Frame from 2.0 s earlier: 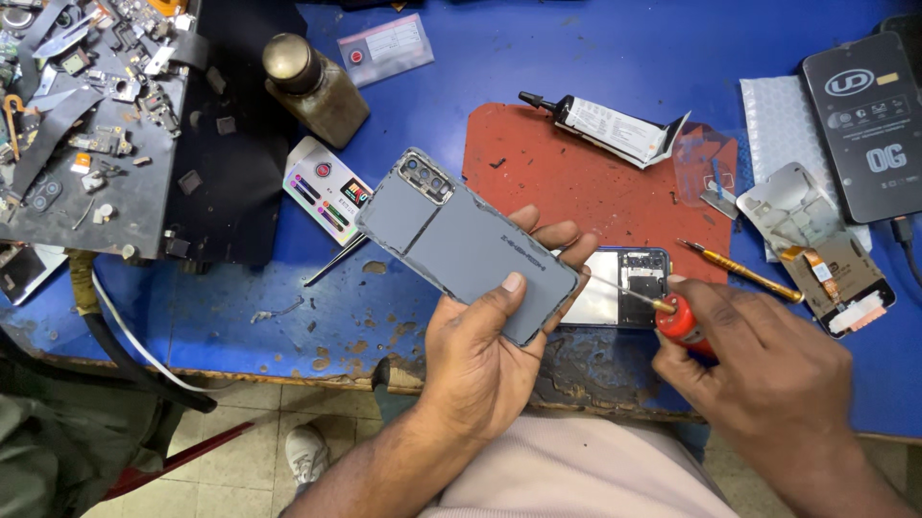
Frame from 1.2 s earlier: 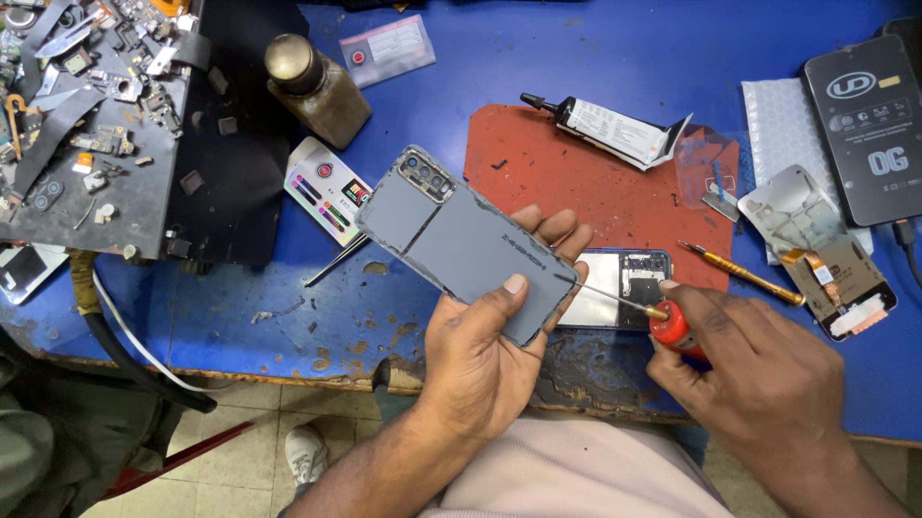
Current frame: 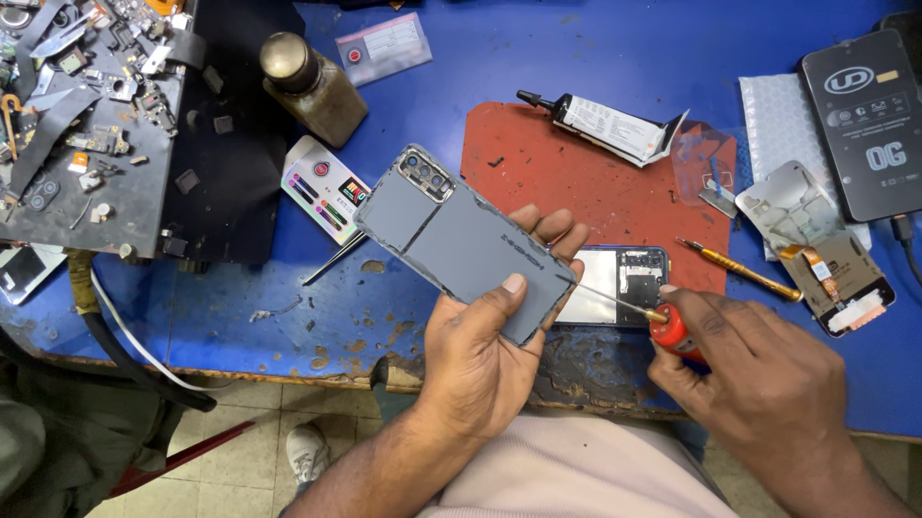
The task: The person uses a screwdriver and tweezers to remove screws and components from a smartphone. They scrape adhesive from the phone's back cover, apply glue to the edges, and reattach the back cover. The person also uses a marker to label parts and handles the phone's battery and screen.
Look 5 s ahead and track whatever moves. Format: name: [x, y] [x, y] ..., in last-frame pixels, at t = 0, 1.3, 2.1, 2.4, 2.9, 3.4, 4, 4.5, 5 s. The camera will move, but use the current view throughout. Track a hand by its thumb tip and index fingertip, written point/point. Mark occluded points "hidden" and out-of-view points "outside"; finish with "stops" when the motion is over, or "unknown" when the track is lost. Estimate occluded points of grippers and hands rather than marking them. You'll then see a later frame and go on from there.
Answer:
gray phone back cover: [467, 243] [455, 240] [450, 241] [447, 241] [441, 241] [441, 239] [436, 241] [428, 246] [439, 257]
red electric screwdriver tool: [686, 337] [647, 357] [640, 365] [638, 365] [636, 365] [630, 370] [621, 374] [607, 375] [582, 368]
left hand: [523, 279]/[528, 217] [512, 272]/[513, 204] [509, 270]/[505, 201] [506, 270]/[503, 200] [499, 269]/[496, 200] [499, 267]/[496, 198] [496, 262]/[493, 193] [412, 283]/[475, 185] [511, 305]/[484, 204]
right hand: [658, 358]/[680, 292] [620, 376]/[635, 311] [612, 384]/[622, 321] [610, 382]/[621, 319] [602, 387]/[612, 322] [597, 390]/[607, 323] [593, 393]/[602, 330] [572, 399]/[581, 332] [536, 395]/[543, 326]

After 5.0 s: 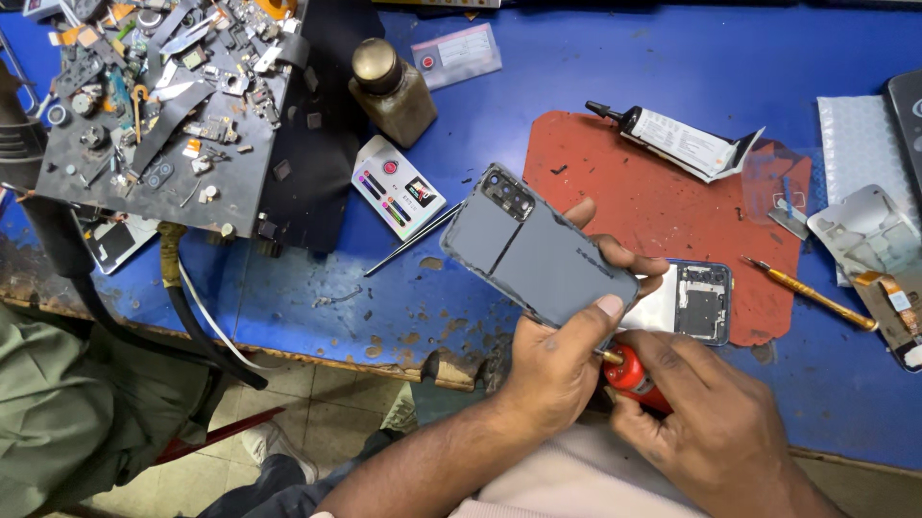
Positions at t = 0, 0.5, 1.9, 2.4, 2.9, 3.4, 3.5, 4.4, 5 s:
gray phone back cover: [539, 256] [529, 251] outside outside outside outside outside outside outside
red electric screwdriver tool: [641, 381] [638, 382] outside stops
left hand: [613, 306]/[584, 208] [601, 294]/[573, 209] outside outside outside outside outside outside outside
right hand: [619, 398]/[634, 331] [610, 399]/[619, 333] outside outside outside outside outside outside outside

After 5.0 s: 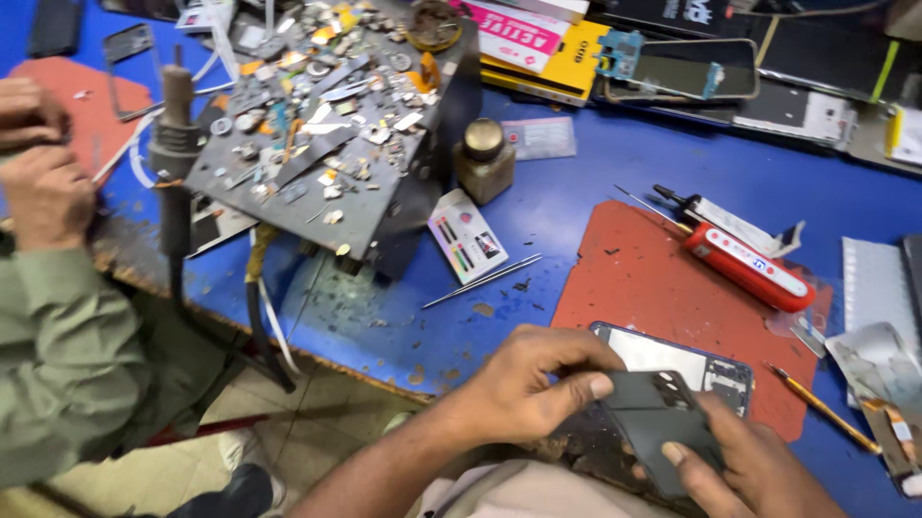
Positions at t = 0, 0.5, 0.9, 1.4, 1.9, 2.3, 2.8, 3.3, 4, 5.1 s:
gray phone back cover: [663, 429] [609, 281] [649, 331] [636, 349] [662, 375] [655, 360] [645, 354] [643, 366] [640, 360] [673, 259]
red electric screwdriver tool: [743, 265] [743, 265] [743, 265] [743, 265] [743, 265] [743, 265] [743, 265] [743, 265] [743, 265] [735, 222]
black and white glue tube: [740, 229] [740, 229] [740, 229] [740, 229] [740, 229] [740, 229] [740, 229] [740, 229] [740, 229] [721, 186]
left hand: [607, 384]/[608, 380] [582, 149]/[562, 171] [584, 207]/[607, 205] [606, 268]/[613, 253] [592, 212]/[586, 195] [641, 259]/[641, 254] [636, 283]/[630, 266] [643, 270]/[638, 252] [661, 254]/[656, 242] [562, 236]/[569, 222]
right hand: [677, 460]/[668, 403] [609, 270]/[605, 233] [662, 310]/[648, 269] [654, 351]/[653, 301] [685, 365]/[662, 312] [663, 364]/[660, 323] [666, 374]/[663, 323] [648, 364]/[649, 322] [655, 364]/[642, 327] [757, 168]/[736, 137]

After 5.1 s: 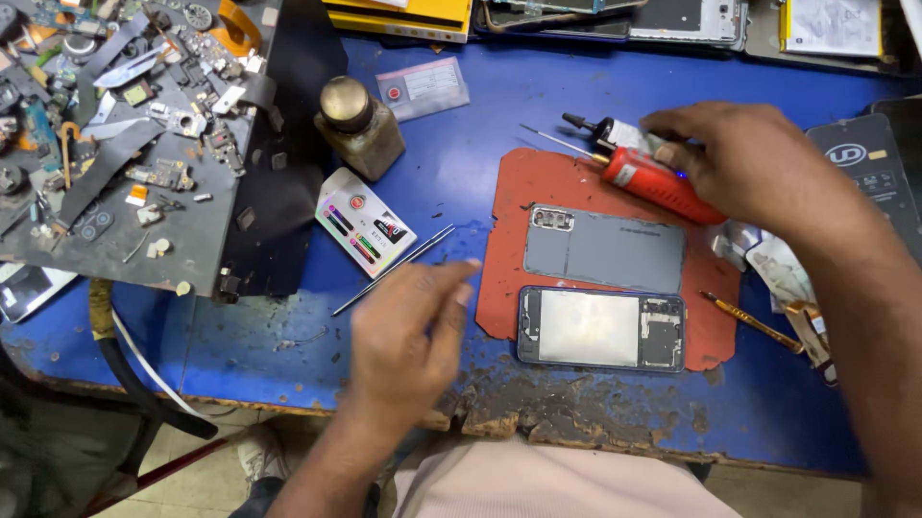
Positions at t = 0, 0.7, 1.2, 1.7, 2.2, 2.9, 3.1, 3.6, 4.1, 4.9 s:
black and white glue tube: [637, 141] [683, 126] [669, 128] stops
black OG screen protector: [862, 170] [862, 170] [862, 170] outside outside outside outside [871, 229] stops
smartphone in green case: hidden hidden outside outside outside outside [897, 202] [848, 238] stops
white folded HIKO card: outside outside outside outside outside outside outside outside outside [859, 119]
left hand: [465, 290]/[470, 271] [500, 301]/[499, 278] [527, 296]/[538, 280] [565, 279]/[564, 263] [540, 309]/[538, 299] [529, 310]/[528, 300] [537, 313]/[541, 294] [531, 324]/[536, 311] [526, 333]/[530, 307] outside
right hand: [674, 147]/[646, 112] [703, 164]/[709, 103] outside [908, 238]/outside outside outside [904, 239]/outside outside/[908, 105] unknown

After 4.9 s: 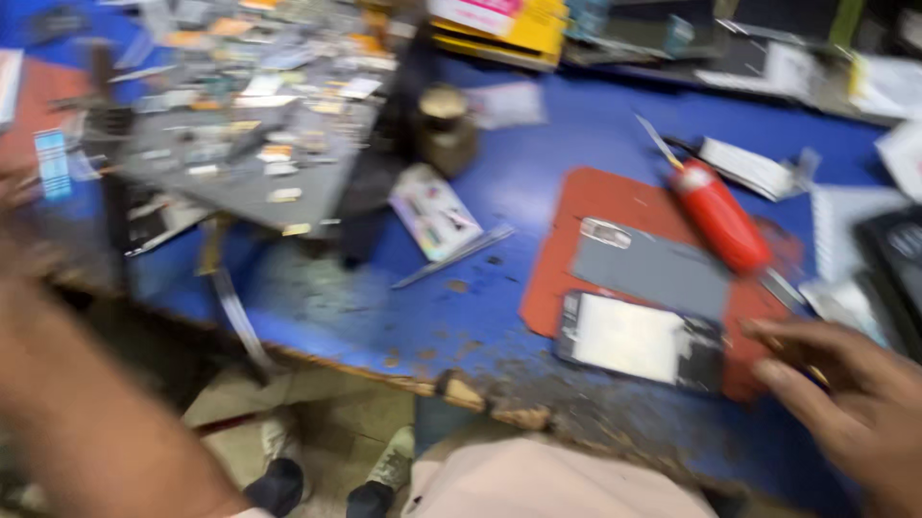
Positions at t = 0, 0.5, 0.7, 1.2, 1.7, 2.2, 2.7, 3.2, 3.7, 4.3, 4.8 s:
open smartphone body: [640, 342] [640, 342] [640, 342] [640, 342] [640, 342] [640, 342] [602, 294] [597, 290] [594, 287] stops
metal tweezers: [452, 258] [452, 258] [452, 258] [452, 258] [436, 234] [643, 333] [580, 314] [579, 318] [593, 319] [600, 318] [587, 317]
phone screen with orange flex cable: [843, 309] [828, 306] [823, 287] [820, 290] [833, 300] stops
left hand: outside [494, 309]/[497, 274] [572, 323]/[581, 281] [550, 305]/[559, 272] [415, 262]/[406, 261] [546, 345]/[548, 325] [508, 293]/[525, 263] [505, 291]/[522, 264] [505, 291]/[523, 257] [517, 288]/[525, 258] [516, 288]/[529, 259]
right hand: [781, 374]/[778, 340] [842, 315]/[845, 301] [788, 295]/[796, 285] [806, 306]/[825, 284] [781, 342]/[792, 330] [584, 300]/[589, 287] [538, 262]/[546, 249] [535, 262]/[544, 252] [542, 260]/[553, 248] [552, 265]/[564, 251] [553, 266]/[559, 252]

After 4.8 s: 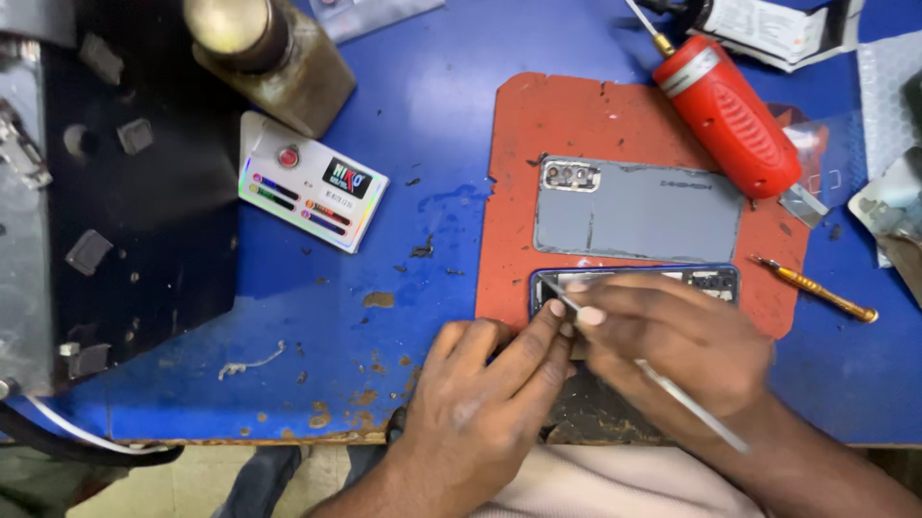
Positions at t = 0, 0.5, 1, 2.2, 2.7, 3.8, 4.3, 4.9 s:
red electric screwdriver tool: [725, 115] [725, 115] [740, 92] [748, 317] [724, 316] [708, 382] [683, 395] [597, 447]
open smartphone body: [634, 295] [657, 341] [657, 341] [666, 323] [661, 322] [657, 334] [647, 345] [598, 341]
metal tweezers: [644, 366] [537, 131] stops
black and white glue tube: [766, 26] [766, 26] [761, 6] [803, 53] [803, 53] [803, 53] [803, 53] hidden
left hand: [551, 378]/[563, 330] [591, 389]/[593, 346] [597, 355]/[605, 342] [642, 397]/[628, 289] [630, 396]/[619, 291] [561, 419]/[611, 349] [577, 431]/[538, 311] [525, 454]/[473, 344]
right hand: [601, 332]/[615, 318] [645, 196]/[637, 172] [753, 164]/[825, 54] [746, 346]/[757, 287] [717, 361]/[734, 295] [688, 433]/[708, 367] [664, 441]/[688, 369] [573, 493]/[607, 436]

